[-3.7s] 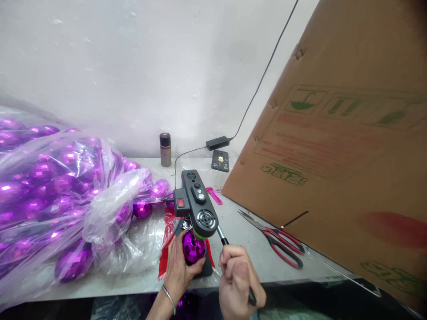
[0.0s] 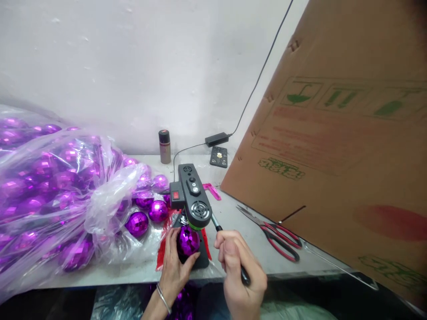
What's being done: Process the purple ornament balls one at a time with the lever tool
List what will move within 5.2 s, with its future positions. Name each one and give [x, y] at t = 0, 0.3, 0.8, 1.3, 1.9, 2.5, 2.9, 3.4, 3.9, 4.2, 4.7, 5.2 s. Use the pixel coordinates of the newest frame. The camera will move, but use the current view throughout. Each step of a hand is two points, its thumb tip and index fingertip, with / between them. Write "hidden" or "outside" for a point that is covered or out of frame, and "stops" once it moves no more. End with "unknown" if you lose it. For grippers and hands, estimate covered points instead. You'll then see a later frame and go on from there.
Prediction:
purple ornament ball: [158, 212] [158, 212] [158, 212] [158, 212] [158, 212] [158, 212] [158, 212] [162, 208] [172, 240] [183, 240] [191, 240] [191, 241]
right hand: [228, 240]/[216, 259] [228, 239]/[215, 259] [227, 248]/[216, 268] [225, 249]/[214, 266] [230, 246]/[217, 268] [232, 241]/[218, 263] [229, 241]/[218, 266] [228, 243]/[217, 267] [229, 227]/[222, 260] [227, 231]/[220, 261] [228, 233]/[217, 257] [228, 249]/[218, 270]

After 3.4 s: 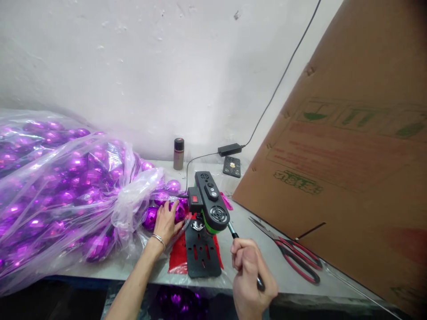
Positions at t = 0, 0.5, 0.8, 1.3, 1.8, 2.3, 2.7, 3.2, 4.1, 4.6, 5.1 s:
press lever with black grip: [246, 258] [253, 250] [253, 252] [254, 254] [249, 263] [249, 264] [247, 263] [248, 263] [252, 249] [248, 258] [247, 257]
purple ornament ball: [175, 212] [184, 245] [195, 246] [203, 247] [203, 249] [204, 248] [204, 247] [205, 246] [203, 253] [193, 303] hidden
left hand: [182, 219]/[178, 202] [181, 241]/[179, 231] [199, 255]/[186, 231] [205, 258]/[198, 232] [208, 259]/[197, 233] [209, 258]/[197, 232] [210, 258]/[198, 232] [211, 258]/[199, 231] [207, 269]/[196, 238] [183, 276]/[190, 265] [160, 222]/[159, 208]
right hand: [247, 247]/[236, 272] [251, 231]/[242, 263] [248, 236]/[240, 264] [248, 238]/[237, 260] [246, 255]/[236, 276] [246, 259]/[235, 277] [251, 258]/[235, 277] [252, 255]/[235, 276] [252, 232]/[241, 261] [247, 246]/[237, 270] [246, 246]/[236, 270]

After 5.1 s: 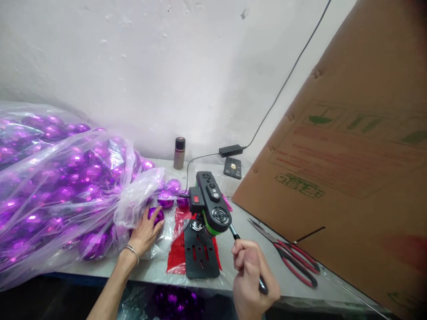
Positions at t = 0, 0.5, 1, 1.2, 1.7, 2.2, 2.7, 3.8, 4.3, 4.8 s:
press lever with black grip: [248, 260] [255, 252] [256, 254] [255, 255] [255, 257] [249, 265] [248, 265] [256, 249] [247, 261] [251, 259]
purple ornament ball: [155, 217] [176, 225] [196, 245] [200, 249] [202, 245] [202, 247] [202, 247] [202, 248] hidden hidden
left hand: [159, 220]/[158, 206] [170, 215]/[174, 217] [200, 251]/[187, 231] [203, 261]/[192, 235] [206, 253]/[196, 230] [208, 255]/[195, 231] [208, 256]/[196, 231] [208, 265]/[198, 234] [176, 233]/[171, 223] [167, 201]/[160, 197]
right hand: [248, 248]/[237, 272] [255, 234]/[244, 267] [251, 237]/[244, 266] [250, 238]/[243, 266] [252, 243]/[241, 268] [248, 257]/[237, 278] [250, 258]/[234, 278] [256, 234]/[243, 263] [244, 250]/[234, 273] [251, 245]/[239, 272]

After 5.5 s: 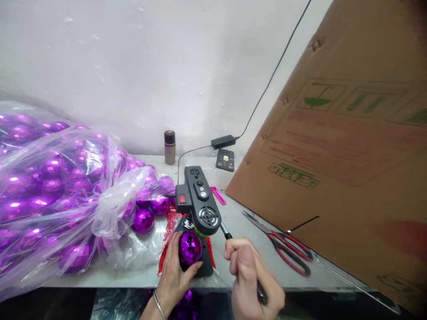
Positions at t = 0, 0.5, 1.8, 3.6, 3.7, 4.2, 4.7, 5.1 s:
purple ornament ball: [143, 220] [143, 220] [143, 220] [143, 220] [143, 220] [147, 223] [183, 245] [195, 253]
left hand: [194, 259]/[181, 232] [201, 259]/[191, 229] [202, 259]/[193, 229] [176, 285]/[176, 269] [161, 251]/[160, 234] [151, 212]/[148, 208] [189, 245]/[172, 228] [198, 265]/[186, 237]
right hand: [240, 248]/[231, 279] [240, 250]/[228, 277] [242, 262]/[226, 282] [237, 255]/[226, 282] [237, 255]/[225, 280] [243, 248]/[229, 280] [244, 240]/[232, 274] [240, 245]/[230, 276]

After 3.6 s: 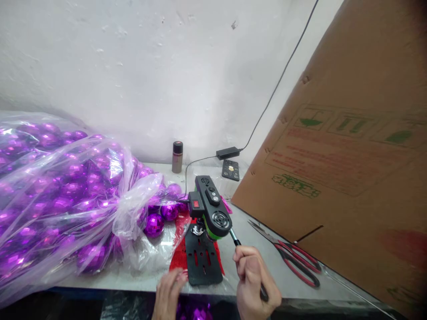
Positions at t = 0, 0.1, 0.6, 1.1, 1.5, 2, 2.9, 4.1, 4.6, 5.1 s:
press lever with black grip: [249, 266] [249, 267] [253, 261] [257, 257] [256, 259] [256, 263] [251, 268] [255, 259] [249, 265] [258, 256]
purple ornament ball: [153, 225] [153, 225] [160, 226] [193, 249] [204, 259] [204, 252] [205, 251] [203, 278] hidden hidden
purple ornament ball: [169, 211] [169, 211] [169, 211] [169, 211] [169, 211] [169, 211] [169, 211] [169, 211] [172, 217] [182, 232]
left hand: [185, 293]/[185, 276] [170, 257]/[169, 240] [162, 217]/[157, 214] [198, 251]/[180, 235] [206, 273]/[194, 244] [210, 265]/[195, 236] [210, 264]/[197, 237] [209, 292]/[198, 261] [172, 228]/[177, 212] [180, 232]/[171, 220]
right hand: [249, 256]/[240, 282] [249, 256]/[239, 280] [255, 247]/[243, 277] [256, 238]/[246, 271] [253, 243]/[244, 273] [252, 250]/[244, 276] [254, 260]/[238, 282] [257, 241]/[243, 269] [250, 255]/[238, 281] [256, 238]/[246, 272]

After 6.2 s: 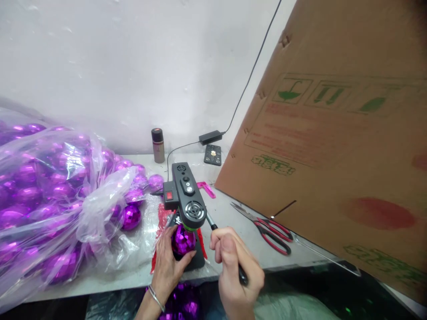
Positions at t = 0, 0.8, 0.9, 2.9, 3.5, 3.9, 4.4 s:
purple ornament ball: [130, 216] [130, 216] [130, 216] [130, 216] [148, 218] [173, 235] [187, 239]
left hand: [189, 247]/[176, 226] [194, 252]/[180, 229] [194, 253]/[180, 229] [170, 265]/[172, 250] [149, 216]/[143, 208] [177, 237]/[164, 223] [193, 247]/[179, 225]
right hand: [224, 238]/[212, 262] [228, 247]/[214, 274] [228, 248]/[215, 274] [224, 242]/[213, 267] [225, 235]/[216, 266] [223, 228]/[215, 259] [223, 235]/[211, 258]

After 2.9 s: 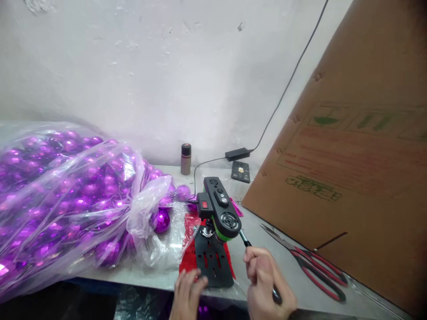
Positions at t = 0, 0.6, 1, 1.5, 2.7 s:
press lever with black grip: [260, 267] [264, 262] [267, 259] [266, 262] [262, 272]
purple ornament ball: [160, 220] [176, 224] [198, 247] [212, 253] [214, 257]
left hand: [193, 278]/[196, 262] [178, 222]/[171, 214] [202, 249]/[189, 233] [218, 264]/[204, 238] [219, 266]/[209, 240]
right hand: [261, 255]/[249, 281] [263, 247]/[253, 278] [262, 240]/[252, 269] [260, 247]/[249, 268] [261, 266]/[248, 287]

